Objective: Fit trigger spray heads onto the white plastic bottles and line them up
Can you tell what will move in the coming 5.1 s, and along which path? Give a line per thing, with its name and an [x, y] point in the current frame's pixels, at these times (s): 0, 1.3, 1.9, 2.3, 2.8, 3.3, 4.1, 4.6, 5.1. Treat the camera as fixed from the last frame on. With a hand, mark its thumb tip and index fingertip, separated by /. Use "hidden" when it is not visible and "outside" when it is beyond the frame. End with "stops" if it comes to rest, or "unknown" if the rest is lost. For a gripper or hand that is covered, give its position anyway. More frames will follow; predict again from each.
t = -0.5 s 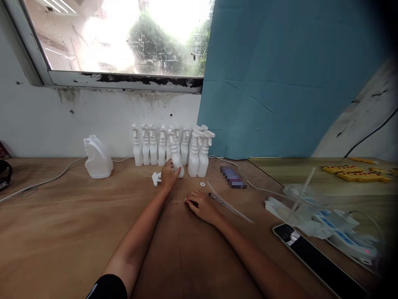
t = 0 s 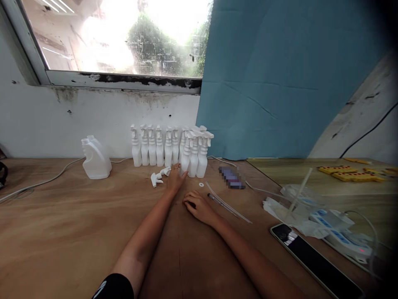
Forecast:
white trigger spray head: [165, 171] [174, 183] [178, 204] [179, 205] [180, 204] [181, 202] [181, 204] [179, 201] [176, 201]
thin translucent dip tube: [226, 205] [226, 205] [226, 205] [226, 205] [226, 205] [226, 205] [227, 198] [240, 173] [182, 179]
left hand: [186, 172]/[180, 164] [177, 195]/[179, 185] [180, 208]/[182, 200] [180, 211]/[181, 202] [180, 210]/[181, 202] [178, 207]/[180, 198] stops
right hand: [186, 202]/[182, 204] [188, 199]/[186, 201] [186, 202]/[182, 202] [184, 208]/[180, 201] [183, 207]/[178, 202] [188, 203]/[184, 189] [215, 185]/[213, 186] [212, 167]/[210, 165] [179, 186]/[181, 193]

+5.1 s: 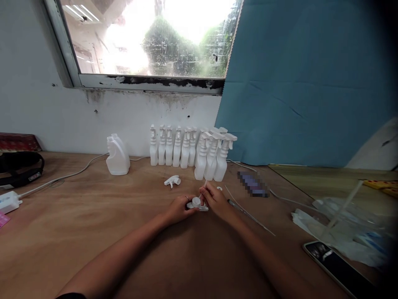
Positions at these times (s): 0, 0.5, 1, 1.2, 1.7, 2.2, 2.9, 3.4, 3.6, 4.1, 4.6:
white trigger spray head: [197, 203] [196, 205] [192, 204] [192, 205] [203, 192] [204, 193] [239, 182] [241, 183] [239, 183] [241, 184] [216, 192]
white plastic bottle: [118, 158] [118, 158] [118, 158] [118, 158] [118, 158] [118, 157] [157, 182] [157, 182] [157, 182] [157, 182] [180, 198]
thin translucent dip tube: [206, 182] [202, 183] [196, 180] [195, 173] [182, 168] [171, 192] [206, 178] [205, 183] [205, 184] [206, 186] hidden
left hand: [199, 210]/[200, 205] [198, 210]/[200, 201] [198, 209]/[197, 206] [199, 209]/[198, 205] [165, 182]/[164, 177] [128, 168]/[107, 164] [146, 190]/[145, 170] [146, 190]/[145, 171] [146, 190]/[145, 171] [146, 190]/[145, 171] [161, 205]/[167, 183]
right hand: [201, 189]/[203, 196] [197, 196]/[200, 200] [194, 196]/[198, 203] [195, 200]/[197, 201] [206, 198]/[204, 194] [209, 194]/[208, 194] [241, 185]/[241, 182] [242, 186]/[243, 183] [241, 187]/[241, 181] [241, 187]/[242, 183] [213, 198]/[215, 188]

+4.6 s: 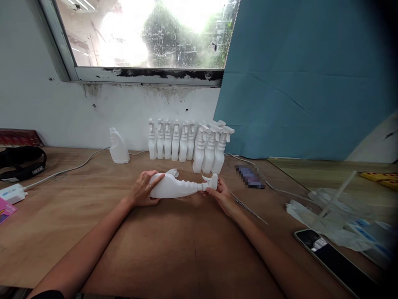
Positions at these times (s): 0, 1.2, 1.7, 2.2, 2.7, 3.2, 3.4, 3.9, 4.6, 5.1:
right hand: [208, 188]/[210, 179] [202, 194]/[205, 185] [202, 194]/[204, 184] [203, 194]/[207, 185] [205, 192]/[207, 182] [206, 189]/[207, 182] [206, 188]/[209, 184] [206, 191]/[210, 182] [206, 190]/[209, 181] [212, 184]/[211, 178]

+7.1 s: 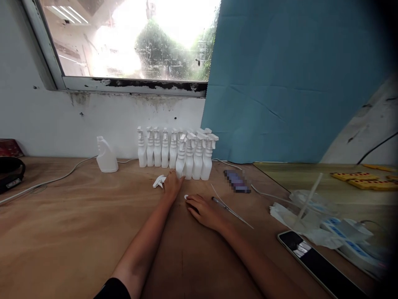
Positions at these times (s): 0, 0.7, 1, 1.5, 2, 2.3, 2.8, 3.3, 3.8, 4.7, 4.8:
white trigger spray head: [159, 181] [161, 184] [168, 200] [170, 207] [171, 210] [173, 208] [173, 209] [174, 209] stops
thin translucent dip tube: [231, 209] [231, 209] [231, 209] [231, 209] [231, 209] [231, 209] [225, 201] [235, 171] [197, 175] [187, 186] [186, 184]
small white ring gasket: [186, 197] [187, 203] [189, 200] [177, 202] [177, 204] hidden hidden hidden hidden hidden hidden
left hand: [182, 176]/[175, 174] [164, 188]/[165, 180] [173, 202]/[174, 197] [177, 212]/[179, 198] [176, 215]/[177, 207] [176, 216]/[177, 210] [175, 216]/[180, 206] [176, 217]/[182, 205] [179, 219]/[187, 206] [179, 219]/[186, 207] [179, 219]/[184, 204]
right hand: [190, 208]/[183, 203] [188, 204]/[182, 200] [189, 200]/[189, 202] [180, 211]/[175, 203] [179, 211]/[175, 208] [185, 209]/[179, 197] [218, 193]/[217, 195] [217, 177]/[216, 176] [186, 195]/[187, 200] [181, 203]/[184, 210] [181, 203]/[185, 210]

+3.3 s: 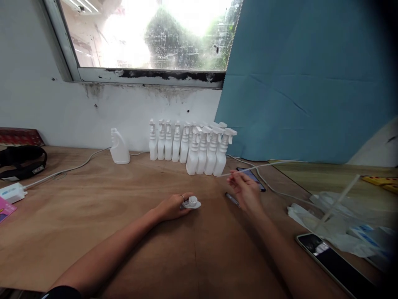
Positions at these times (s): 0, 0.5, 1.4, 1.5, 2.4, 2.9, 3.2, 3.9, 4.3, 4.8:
white trigger spray head: [192, 203] [195, 205] [193, 206] [192, 206] [183, 223] [221, 190] [250, 178] [248, 180] [221, 181] [212, 191]
white plastic bottle: [119, 149] [119, 149] [119, 149] [119, 149] [121, 147] [136, 150] [152, 162] [159, 176] [169, 184] [176, 190]
thin translucent dip tube: [258, 167] [216, 169] [203, 181] [203, 179] [194, 189] [201, 179] [226, 173] [212, 169] [205, 184] hidden
left hand: [190, 210]/[195, 199] [192, 213]/[200, 201] [193, 213]/[200, 201] [193, 212]/[198, 198] [128, 158]/[112, 154] [136, 161]/[129, 156] [140, 164]/[140, 162] [146, 168]/[146, 167] [155, 174]/[155, 172] [162, 178]/[161, 177]
right hand: [235, 173]/[233, 172] [203, 189]/[203, 194] [196, 197]/[199, 204] [196, 197]/[199, 204] [189, 234]/[182, 218] [220, 195]/[218, 185] [253, 178]/[245, 174] [251, 180]/[246, 176] [224, 181]/[218, 179] [205, 198]/[205, 191]

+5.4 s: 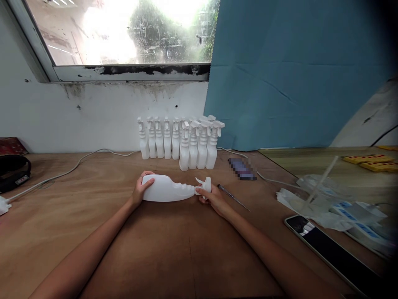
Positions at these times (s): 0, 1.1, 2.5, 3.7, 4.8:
white trigger spray head: [205, 184] [205, 185] [206, 183] [212, 174] [177, 126]
white plastic bottle: [166, 189] [167, 189] [168, 189] [176, 204] [174, 150]
left hand: [154, 179]/[153, 176] [154, 178]/[154, 177] [155, 180]/[154, 177] [162, 193]/[168, 193] [178, 166]/[172, 162]
right hand: [197, 190]/[199, 186] [198, 186]/[201, 181] [199, 184]/[202, 184] [205, 185]/[201, 176] unknown

